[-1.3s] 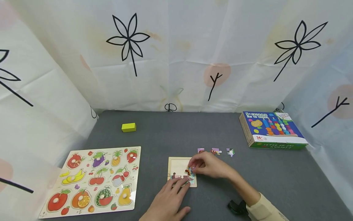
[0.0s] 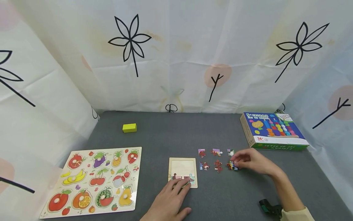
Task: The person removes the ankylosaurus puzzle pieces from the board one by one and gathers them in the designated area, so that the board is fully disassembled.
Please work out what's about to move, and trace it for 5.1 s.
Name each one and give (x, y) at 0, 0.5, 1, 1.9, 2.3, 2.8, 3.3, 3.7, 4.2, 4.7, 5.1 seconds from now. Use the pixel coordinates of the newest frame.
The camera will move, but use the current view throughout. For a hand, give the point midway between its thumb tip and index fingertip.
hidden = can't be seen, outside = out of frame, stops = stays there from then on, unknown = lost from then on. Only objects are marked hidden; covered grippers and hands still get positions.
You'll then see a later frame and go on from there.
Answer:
teal and red corner jigsaw piece: (173, 179) (173, 179) (173, 179) (173, 179) (173, 179) (173, 179) (175, 180) (175, 180) (177, 177) (192, 179) (203, 180)
left hand: (192, 200) (192, 199) (192, 199) (192, 201) (192, 203) (192, 205) stops
right hand: (233, 163) (234, 166) (235, 165) (220, 165) (206, 169) (187, 176) (176, 175) (175, 178) (178, 174) (193, 175) (204, 176)

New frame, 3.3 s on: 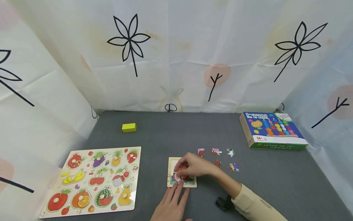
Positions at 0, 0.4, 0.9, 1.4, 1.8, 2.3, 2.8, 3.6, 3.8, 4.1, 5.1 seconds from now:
teal and red corner jigsaw piece: (174, 179) (175, 180) (177, 177) (191, 179) (203, 179) (204, 181) stops
right hand: (176, 175) (174, 177) (177, 173) (192, 174) (203, 176) (204, 178) (204, 178) (199, 179) (193, 178) (186, 176) (179, 179)

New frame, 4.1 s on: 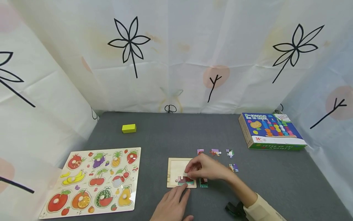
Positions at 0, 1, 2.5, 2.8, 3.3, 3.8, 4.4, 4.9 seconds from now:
red jigsaw piece with teal edge: (181, 180) (182, 181) (207, 178) (214, 181) (218, 182) (219, 183) stops
left hand: (192, 206) (195, 210) (195, 209) (196, 208) (191, 203) (172, 183) stops
right hand: (186, 176) (179, 180) (208, 176) (214, 179) (218, 181) (218, 182) (205, 179) (192, 179)

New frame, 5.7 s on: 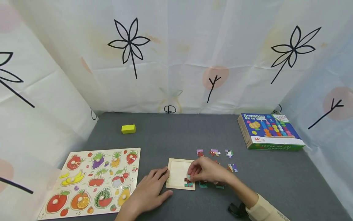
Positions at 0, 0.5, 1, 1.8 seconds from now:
teal and red corner jigsaw piece: (188, 181) (190, 181) (208, 178) (234, 182)
right hand: (189, 180) (192, 179) (210, 175) (235, 180)

